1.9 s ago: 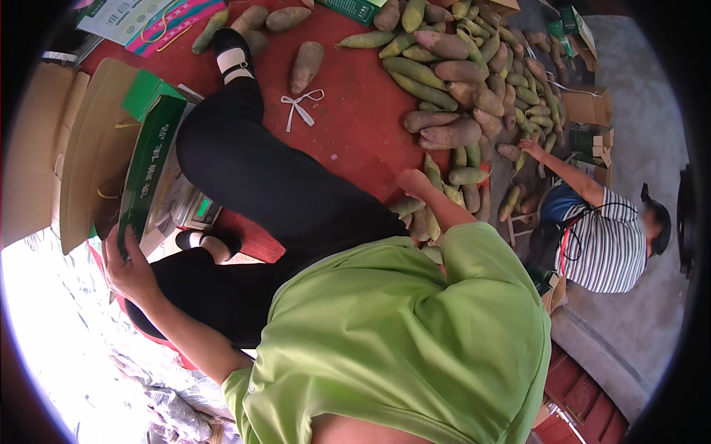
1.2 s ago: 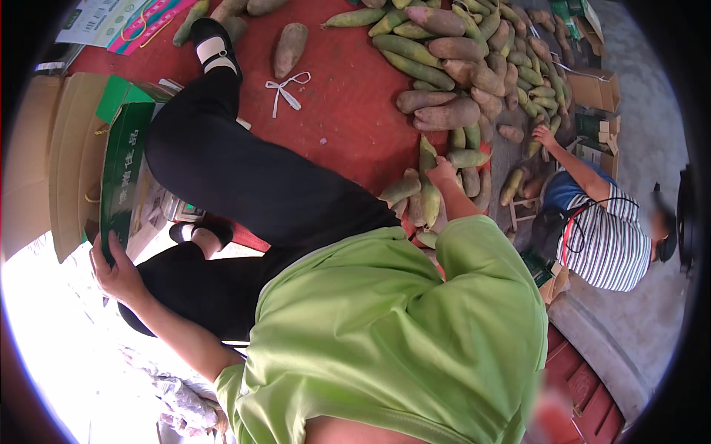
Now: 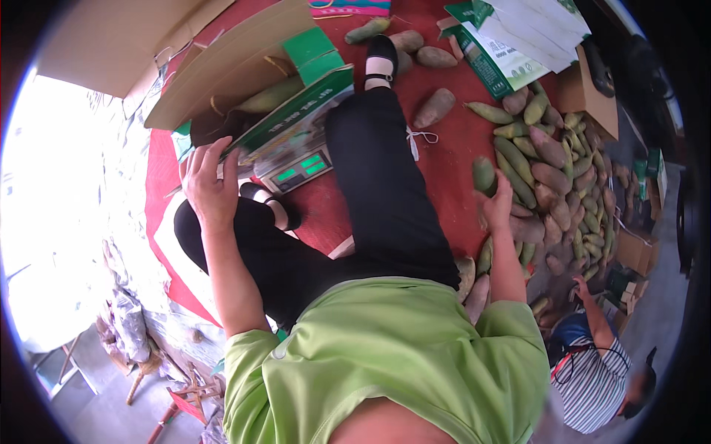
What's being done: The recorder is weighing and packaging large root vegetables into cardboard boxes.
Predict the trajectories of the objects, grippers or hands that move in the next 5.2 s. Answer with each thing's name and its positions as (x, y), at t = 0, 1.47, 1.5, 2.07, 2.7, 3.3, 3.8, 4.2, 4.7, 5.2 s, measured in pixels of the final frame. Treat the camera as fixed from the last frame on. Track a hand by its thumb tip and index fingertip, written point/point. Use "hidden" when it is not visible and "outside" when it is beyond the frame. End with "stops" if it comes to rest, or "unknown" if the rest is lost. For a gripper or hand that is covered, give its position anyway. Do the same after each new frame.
green and white cardboard gift box: (253, 100) (242, 118) (240, 117) (238, 123) (255, 110) (254, 103) (251, 101) (233, 105) (234, 104) (214, 123)
green radish: (484, 175) (405, 51) (380, 43) hidden hidden hidden hidden hidden hidden hidden
left hand: (231, 152)/(226, 140) (197, 158)/(194, 154) (196, 158)/(193, 153) (191, 159)/(189, 155) (187, 162)/(187, 156) (189, 160)/(189, 153) (189, 165)/(189, 158) (188, 168)/(186, 162) (235, 165)/(231, 154) (210, 172)/(209, 171)
right hand: (475, 193)/(496, 170) (429, 82)/(433, 33) (410, 68)/(405, 17) (220, 117)/(203, 99) (466, 224)/(465, 219) (442, 232)/(441, 232) (451, 207)/(450, 202) (437, 42)/(433, 33) (295, 16)/outside (249, 24)/(256, 16)

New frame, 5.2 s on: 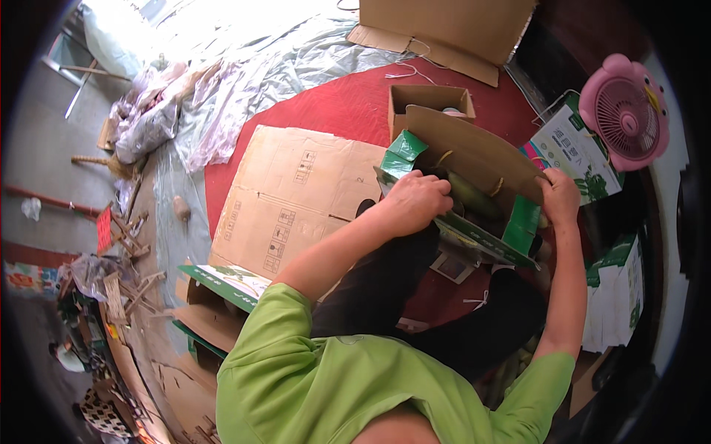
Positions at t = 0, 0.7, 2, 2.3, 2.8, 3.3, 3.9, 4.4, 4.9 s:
green and white cardboard gift box: (467, 191) (296, 175) hidden hidden hidden hidden hidden hidden hidden
green and white cardboard gift box: (622, 283) (622, 283) (622, 283) (622, 283) (622, 283) (628, 290) (621, 311) (615, 313) (612, 316)
left hand: (435, 211)/(436, 210) (258, 216)/(255, 217) (423, 251)/(440, 242) (486, 289)/(497, 285) (459, 261)/(464, 255) (448, 262)/(455, 253) (454, 267)/(461, 256) (449, 261)/(453, 250) (445, 263)/(452, 252)
right hand: (539, 178)/(544, 179) (368, 126)/(376, 122) (537, 228)/(535, 221) (553, 300)/(553, 297) (572, 283)/(581, 282) (601, 257)/(617, 258) (599, 295)/(609, 301) (608, 261)/(616, 272) (604, 272)/(607, 280)

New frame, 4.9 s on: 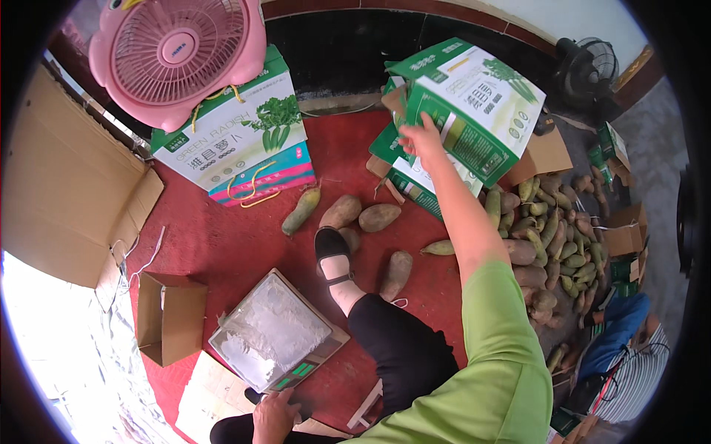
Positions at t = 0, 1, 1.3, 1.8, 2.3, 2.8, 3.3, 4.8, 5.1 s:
green and white cardboard gift box: (472, 108) (311, 219) (222, 431) (237, 433) (265, 442) (285, 427) (290, 418) (274, 429) (282, 435)
reddish-brown root vegetable: (517, 347) (517, 347) (517, 347) (517, 347) (517, 347) (517, 347) (519, 341) (460, 394) (195, 428)
left hand: (300, 407)/(292, 392) (264, 425)/(231, 411) (230, 433)/(206, 426) (239, 437)/(236, 431) (233, 436)/(220, 424) (233, 424)/(228, 418) (229, 421)/(220, 415) (236, 427)/(231, 420) (237, 424)/(230, 417)
right hand: (403, 127)/(420, 115) (473, 278)/(474, 275) (302, 373)/(308, 376) (289, 378)/(281, 351) (420, 319)/(419, 306) (439, 375)/(440, 374) (497, 331)/(495, 334) (424, 354)/(432, 289) (237, 408)/(206, 383)

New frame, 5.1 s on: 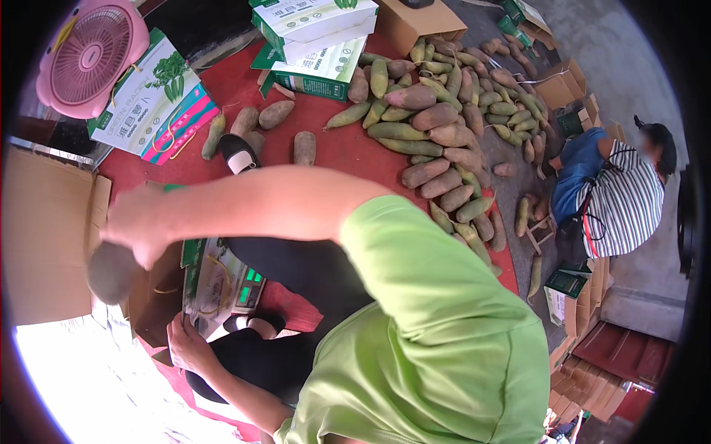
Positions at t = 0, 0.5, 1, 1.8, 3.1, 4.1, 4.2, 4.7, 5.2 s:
green and white cardboard gift box: (189, 277) (175, 255) (183, 274) (178, 258) (186, 262) (176, 288) (172, 287) (180, 272) (189, 256)
brown root vegetable: (464, 159) (464, 159) (464, 159) (460, 153) (459, 165) (84, 346) (100, 325) hidden hidden
left hand: (184, 317)/(179, 314) (188, 321)/(185, 316) (185, 318)/(182, 316) (175, 323)/(171, 320) (184, 319)/(181, 313) (198, 321)/(194, 311) (197, 322)/(193, 311) (187, 315)/(184, 309) (183, 314)/(179, 309)
right hand: (152, 258)/(129, 240) (174, 300)/(165, 296) (143, 262)/(132, 256) (450, 164)/(453, 153) (456, 180)/(455, 162) (165, 246)/(131, 231) (169, 266)/(141, 255) (152, 267)/(143, 258) (381, 156)/(379, 150)

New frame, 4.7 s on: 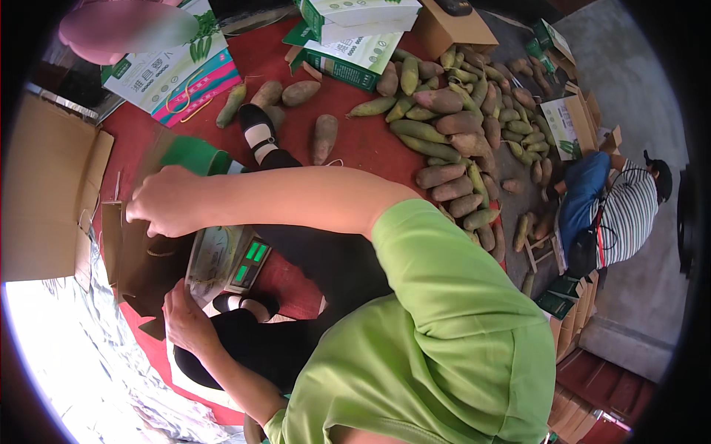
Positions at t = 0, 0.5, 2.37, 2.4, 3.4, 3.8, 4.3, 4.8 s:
green and white cardboard gift box: (183, 239) (195, 222) (186, 220) (185, 227) (166, 236) (181, 236) (189, 224) (192, 229)
brown root vegetable: (471, 144) (471, 144) (425, 149) (417, 145) hidden hidden hidden hidden
left hand: (185, 288)/(182, 281) (179, 287)/(176, 281) (181, 291)/(177, 286) (182, 291)/(178, 285) (188, 289)/(180, 279) (179, 289)/(173, 277) (174, 282)/(168, 271) (171, 281)/(164, 272)
right hand: (154, 229)/(145, 217) (405, 152)/(404, 146) (432, 150)/(438, 153) (429, 147)/(435, 150) (157, 241)/(151, 233) (215, 196)/(207, 185) (423, 242)/(423, 241) (440, 243)/(439, 242)

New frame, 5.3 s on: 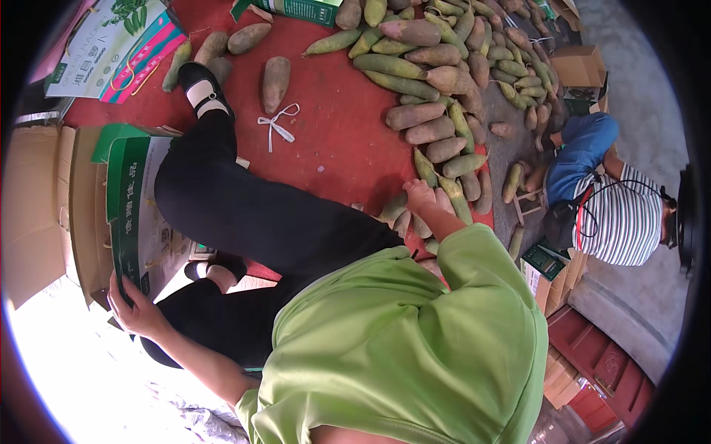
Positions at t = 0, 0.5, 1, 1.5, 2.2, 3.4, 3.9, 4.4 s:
green and white cardboard gift box: (128, 211) (126, 208) (115, 224) (114, 245) (120, 259) (129, 220) (134, 237) (129, 245)
long curved green radish: (394, 206) (398, 207) (377, 167) (68, 122) hidden hidden hidden hidden
right hand: (409, 206)/(407, 188) (407, 210)/(406, 190) (391, 162)/(388, 141) (109, 71)/(93, 17) (92, 252)/(81, 237) (415, 202)/(416, 176) (413, 200)/(411, 180) (407, 190)/(405, 169)

